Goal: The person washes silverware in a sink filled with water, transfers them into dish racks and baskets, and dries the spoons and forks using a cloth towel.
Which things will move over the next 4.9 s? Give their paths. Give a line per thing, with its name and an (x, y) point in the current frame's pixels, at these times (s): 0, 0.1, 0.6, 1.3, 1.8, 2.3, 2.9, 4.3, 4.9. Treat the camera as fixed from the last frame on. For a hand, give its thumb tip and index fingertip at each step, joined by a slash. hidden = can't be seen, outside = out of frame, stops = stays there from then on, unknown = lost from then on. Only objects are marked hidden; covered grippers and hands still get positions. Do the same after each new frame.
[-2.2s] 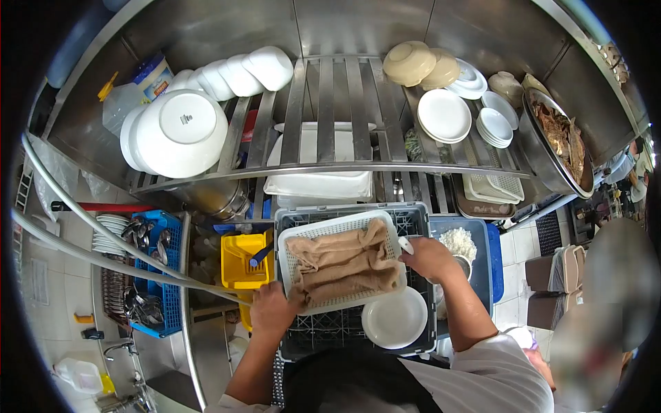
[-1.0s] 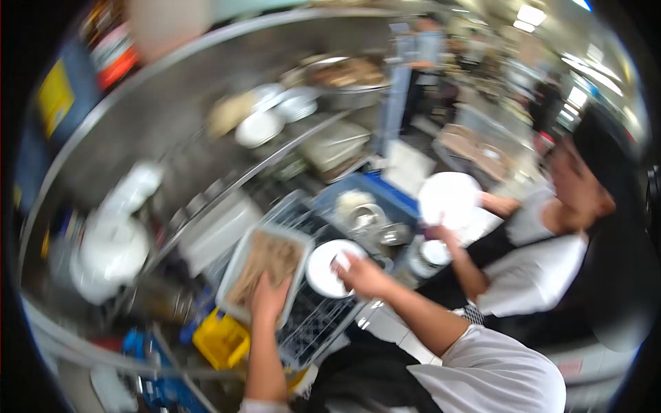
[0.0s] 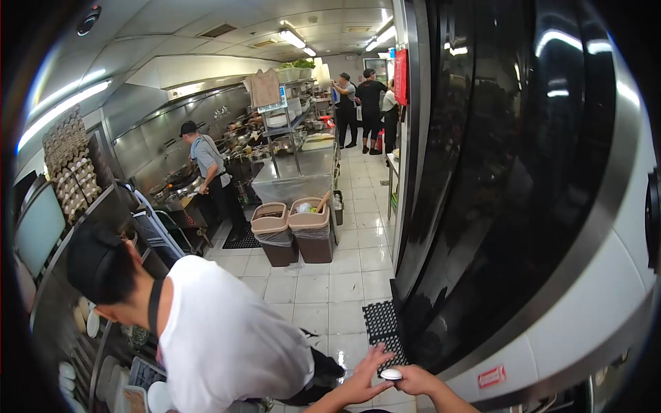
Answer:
fluffy beige towel: (264, 89) (264, 89) (264, 89) (264, 89) (266, 74) (318, 178) (395, 248) hidden hidden
white soup spoons: (391, 374) (407, 323) (402, 246) (287, 95) (280, 73) (314, 140) (372, 259) hidden hidden
left hand: (388, 379)/(389, 356) (384, 342)/(377, 323) (370, 220)/(370, 222) (250, 121)/(235, 124) (285, 143)/(268, 149) (333, 181)/(321, 187) (403, 257)/(388, 268) unknown
right hand: (391, 382)/(385, 374) (403, 326)/(401, 322) (396, 245)/(399, 251) (284, 98)/(287, 99) (279, 76)/(276, 76) (326, 152)/(320, 153) (380, 256)/(373, 267) unknown

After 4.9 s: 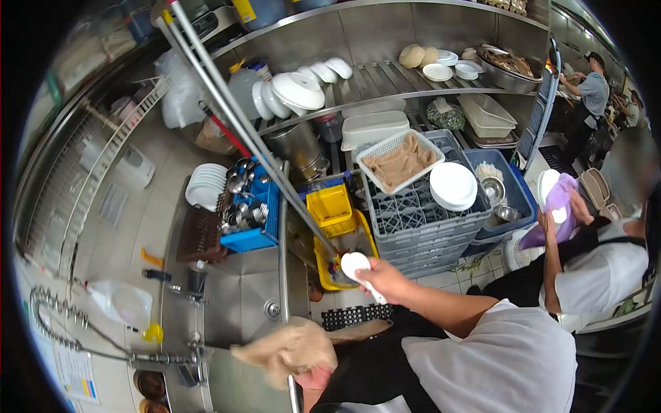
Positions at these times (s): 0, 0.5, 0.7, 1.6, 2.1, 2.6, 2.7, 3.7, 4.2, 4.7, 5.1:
fluffy beige towel: (289, 349) (318, 214) (326, 214) (361, 132) (396, 146) (408, 160) (410, 161) (388, 167) (401, 173) (313, 211) (252, 243)
white soup spoons: (359, 271) (338, 250) (345, 240) (406, 172) (432, 153) (433, 160) (434, 159) (409, 162) (418, 153) stops
left hand: (296, 344)/(307, 331) (319, 205)/(322, 208) (331, 204)/(336, 205) (384, 135)/(389, 130) (415, 136)/(414, 138) (404, 139)/(411, 143) (406, 140)/(411, 143) (394, 163)/(392, 157) (402, 168)/(406, 172) (297, 209)/(301, 197) (245, 231)/(250, 225)
right hand: (354, 270)/(350, 270) (331, 219)/(324, 212) (351, 206)/(345, 203) (407, 147)/(400, 145) (432, 128)/(428, 130) (434, 133)/(429, 136) (436, 132)/(431, 135) (416, 134)/(411, 130) (415, 134)/(412, 140) (366, 157)/(363, 155) (265, 199)/(254, 189)

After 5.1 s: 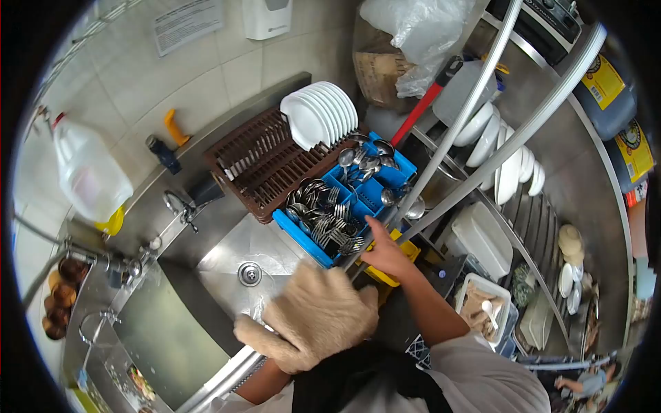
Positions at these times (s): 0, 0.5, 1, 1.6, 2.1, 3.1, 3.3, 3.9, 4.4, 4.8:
fluffy beige towel: (312, 318) (294, 331) (308, 347) (265, 332) (257, 321) (271, 396) (277, 410) (306, 412) outside outside
bunch of metal spoons: hidden hidden hidden (303, 202) (305, 196) (356, 212) outside (296, 399) outside outside
left hand: (320, 302)/(328, 286) (290, 308)/(300, 300) (297, 326)/(304, 318) (278, 311)/(284, 307) (271, 304)/(278, 303) (315, 382)/(303, 371) (365, 400)/(341, 387) outside/(320, 399) outside outside
right hand: (368, 250)/(368, 220) (366, 243)/(370, 215) (334, 182)/(326, 164) (317, 194)/(290, 186) (323, 183)/(304, 177) (376, 176)/(361, 162) (363, 390)/(345, 371) outside outside outside

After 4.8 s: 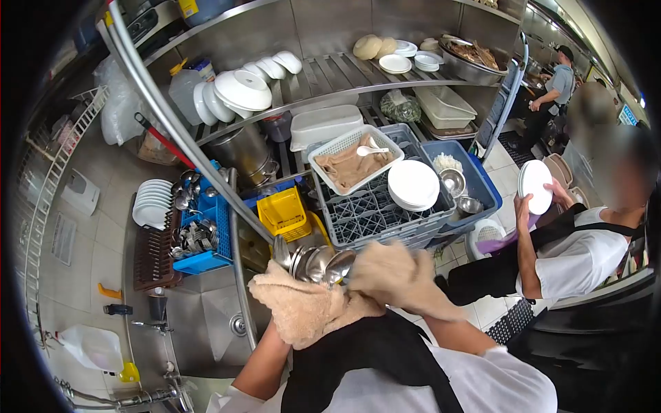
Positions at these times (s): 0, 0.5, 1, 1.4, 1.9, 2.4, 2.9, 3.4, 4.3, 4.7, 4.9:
fluffy beige towel: (346, 292) (331, 240) (337, 205) (347, 177) (344, 179) (346, 191) (336, 174) (340, 182) (344, 184) stops
bunch of metal spoons: (313, 264) (304, 212) (325, 190) (321, 173) (330, 178) (324, 169) (307, 169) (311, 178) (330, 172) stops
left hand: (316, 266)/(303, 267) (321, 215)/(304, 215) (342, 206)/(337, 197) (336, 174)/(332, 177) (334, 186)/(328, 188) (351, 183)/(346, 178) (328, 179)/(323, 172) (345, 186)/(337, 184) (342, 180)/(336, 180) (351, 181)/(345, 179) (346, 179)/(339, 178)
right hand: (374, 282)/(369, 273) (356, 227)/(352, 225) (341, 195)/(339, 188) (354, 164)/(352, 158) (349, 165)/(341, 166) (350, 181)/(347, 181) (346, 155)/(342, 155) (340, 162)/(333, 163) (359, 173)/(348, 168) (343, 166)/(336, 168) (344, 172)/(337, 172)

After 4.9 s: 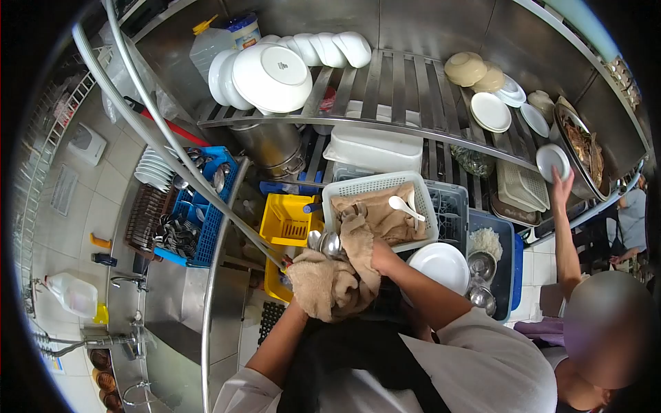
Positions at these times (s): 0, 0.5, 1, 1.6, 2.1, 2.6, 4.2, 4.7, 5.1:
fluffy beige towel: (336, 271) (319, 284) (336, 267) (306, 288) (308, 278) (314, 277) (341, 285) (302, 304) (158, 343)
bunch of metal spoons: (325, 244) (309, 257) (321, 237) (314, 270) (317, 251) (325, 247) (351, 211) stops
left hand: (341, 269)/(335, 262) (310, 275)/(299, 272) (336, 268)/(330, 261) (298, 280)/(295, 280) (310, 288)/(307, 282) (313, 264)/(305, 263) (354, 300)/(349, 278) (282, 330)/(301, 313) (148, 312)/(139, 305)
right hand: (350, 248)/(343, 241) (353, 261)/(346, 252) (349, 243)/(342, 236) (343, 286)/(335, 278) (323, 261)/(323, 254) (333, 261)/(331, 255) (350, 257)/(342, 254) (355, 274)/(350, 267) (201, 248)/(203, 240)

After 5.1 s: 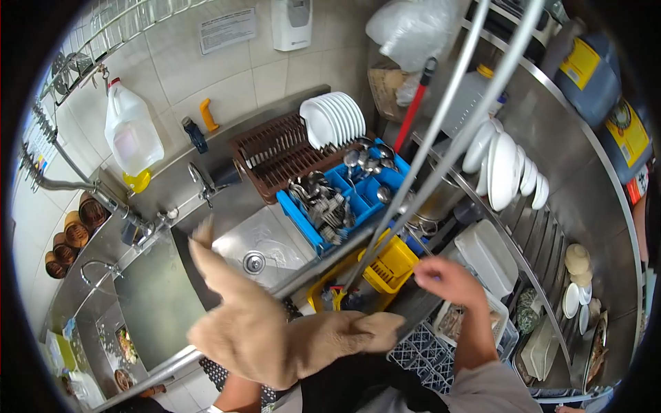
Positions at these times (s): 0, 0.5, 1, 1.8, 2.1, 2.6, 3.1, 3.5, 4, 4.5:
fluffy beige towel: (274, 330) (258, 278) (244, 258) (252, 271) (233, 270) (239, 262) (311, 280) (373, 357) outside (458, 401)
bunch of metal spoons: (310, 192) (310, 192) (314, 158) (288, 259) (262, 256) (266, 255) (327, 273) (348, 302) (404, 367) (441, 366)
left hand: (285, 286)/(275, 267) (291, 268)/(296, 264) (270, 243)/(267, 238) (267, 257)/(268, 240) (239, 253)/(239, 241) (255, 254)/(262, 244) (340, 274)/(340, 265) (390, 353)/(380, 345) (442, 409)/(447, 397) (464, 406)/(474, 386)
right hand: (417, 278)/(415, 269) (306, 179)/(297, 165) (318, 135)/(308, 130) (292, 179)/(273, 183) (292, 180)/(280, 183) (305, 123)/(296, 120) (358, 226)/(364, 197) (412, 394)/(418, 384) outside (475, 390)/(484, 378)

